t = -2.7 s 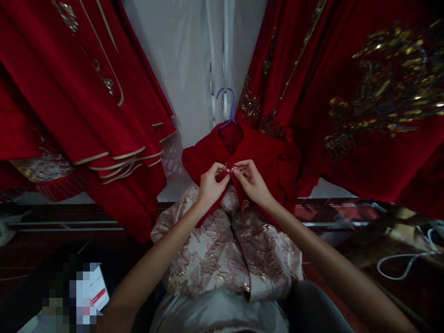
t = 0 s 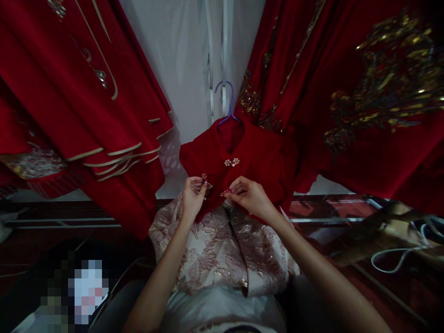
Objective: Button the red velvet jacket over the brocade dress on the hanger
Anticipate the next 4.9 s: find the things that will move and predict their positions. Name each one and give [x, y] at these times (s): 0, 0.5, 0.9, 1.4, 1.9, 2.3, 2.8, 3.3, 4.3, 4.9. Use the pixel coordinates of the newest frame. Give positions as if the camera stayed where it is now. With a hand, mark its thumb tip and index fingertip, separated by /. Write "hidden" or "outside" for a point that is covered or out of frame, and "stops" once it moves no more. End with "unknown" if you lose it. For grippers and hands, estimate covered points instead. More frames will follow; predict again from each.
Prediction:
left hand: [207, 184]/[203, 181] [210, 184]/[208, 179] [210, 182]/[208, 179] [208, 185]/[207, 180] [211, 210]/[214, 202] [218, 206]/[217, 204] [221, 206]/[219, 204] stops
right hand: [225, 194]/[230, 190] [213, 177]/[215, 177] [213, 177]/[215, 177] [217, 180]/[214, 178] [237, 208]/[237, 200] [227, 206]/[229, 203] [225, 202]/[225, 201] [225, 201]/[226, 201] [231, 202]/[231, 195] [224, 205]/[225, 202]

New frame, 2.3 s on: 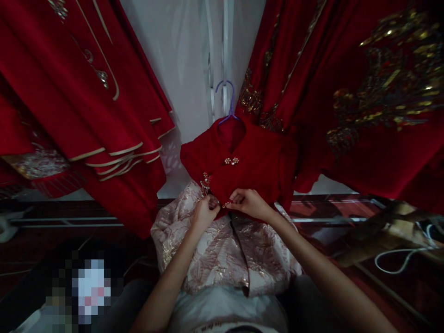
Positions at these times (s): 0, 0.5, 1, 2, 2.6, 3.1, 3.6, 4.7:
left hand: [219, 206]/[218, 204] [222, 206]/[220, 204] [222, 205]/[220, 205] [222, 208]/[218, 205] [223, 206]/[217, 206] [209, 181]/[211, 179] [222, 178]/[224, 181] [240, 161]/[238, 160]
right hand: [228, 206]/[230, 203] [226, 202]/[226, 201] [227, 201]/[227, 201] [232, 202]/[232, 195] [225, 205]/[226, 202] [242, 212]/[241, 209] [245, 215]/[244, 211] [255, 202]/[250, 201]

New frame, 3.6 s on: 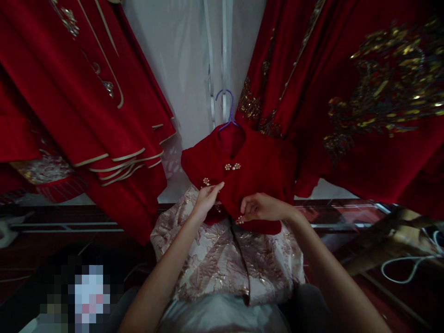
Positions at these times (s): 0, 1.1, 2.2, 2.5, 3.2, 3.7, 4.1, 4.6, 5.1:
red velvet jacket: [239, 179] [242, 180] [232, 147] [233, 147] [194, 195] stops
pink and gold brocade dress: [228, 244] [228, 244] [229, 229] [230, 228] [229, 230] [229, 232] [231, 236] stops
left hand: [222, 182]/[224, 186] [239, 166]/[237, 165] [197, 156]/[190, 155] [196, 159]/[189, 153] [196, 150]/[199, 151] [184, 169]/[184, 172] [226, 172]/[227, 174] [232, 186]/[233, 185] [230, 185]/[232, 185]
right hand: [245, 220]/[244, 216] [254, 207]/[250, 206] [268, 148]/[279, 145] [270, 142]/[282, 152] [280, 146]/[277, 145] [303, 157]/[303, 157] [287, 177]/[283, 178] [313, 159]/[312, 158] [314, 156]/[313, 155]

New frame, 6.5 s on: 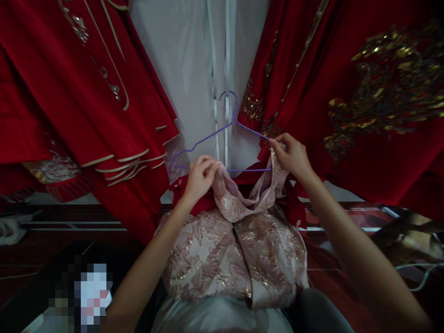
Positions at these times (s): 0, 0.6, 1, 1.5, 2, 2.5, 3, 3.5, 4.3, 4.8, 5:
red velvet jacket: [200, 202] [200, 202] [200, 202] [200, 202] [194, 193] [201, 177] [218, 160] [221, 160] [238, 159] stops
left hand: [217, 165]/[220, 166] [172, 168]/[174, 166] [187, 151]/[190, 151] [185, 159]/[187, 157] [186, 177]/[187, 175] [194, 139]/[194, 144] [206, 148]/[209, 152] [204, 149]/[205, 155] [206, 153]/[207, 150] [209, 156]/[209, 154] [214, 158]/[211, 156]
right hand: [271, 141]/[274, 144] [274, 139]/[276, 142] [274, 139]/[277, 142] [280, 149]/[282, 148] [269, 139]/[270, 142] [272, 138]/[274, 144] [258, 145]/[263, 148] [247, 163]/[247, 156] [313, 149]/[308, 141] [302, 151]/[299, 150] [283, 150]/[282, 144]

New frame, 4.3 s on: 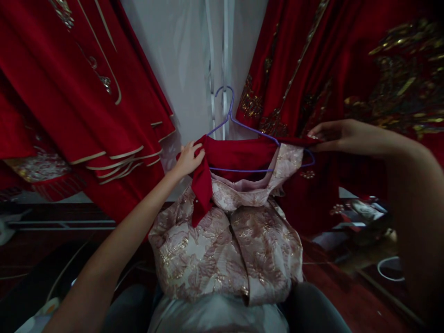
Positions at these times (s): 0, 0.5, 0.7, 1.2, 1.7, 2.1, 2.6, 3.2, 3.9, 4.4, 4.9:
red velvet jacket: [237, 156] [237, 156] [238, 158] [242, 170] [238, 177] [236, 176] [237, 179] [240, 180] [238, 173] [238, 178] [238, 174]
left hand: [204, 150]/[205, 147] [207, 153]/[206, 151] [211, 155]/[209, 153] [224, 161]/[223, 158] [230, 176]/[230, 167] [230, 168]/[228, 166] [232, 173]/[235, 169] [237, 173]/[236, 173] [234, 170]/[236, 169] [226, 175]/[234, 184] [224, 192]/[221, 192]
right hand: [312, 147]/[307, 139] [301, 149]/[298, 148] [282, 148]/[281, 141] [243, 178]/[248, 163] [244, 173]/[246, 167] [241, 169]/[244, 165] [240, 166]/[243, 164] [240, 171]/[242, 165] [238, 180]/[243, 162] [253, 182]/[246, 174] [225, 199]/[230, 190]

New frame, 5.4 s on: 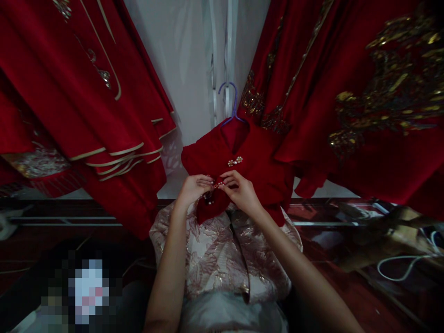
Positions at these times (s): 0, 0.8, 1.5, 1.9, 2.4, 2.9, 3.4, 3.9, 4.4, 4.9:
left hand: [214, 189]/[213, 182] [214, 185]/[214, 181] [212, 210]/[212, 202] [218, 215]/[220, 207] [215, 208]/[216, 206] [214, 208]/[212, 205] [215, 207]/[213, 206] [214, 207]/[215, 208] [211, 210]/[211, 202] [221, 211]/[213, 205]
right hand: [222, 186]/[221, 178] [218, 182]/[217, 176] [235, 194]/[232, 191] [236, 209]/[238, 203] [223, 203]/[225, 202] [222, 203]/[221, 202] [221, 204]/[220, 202] [221, 204]/[221, 203] [229, 197]/[227, 197] [225, 206]/[225, 200]

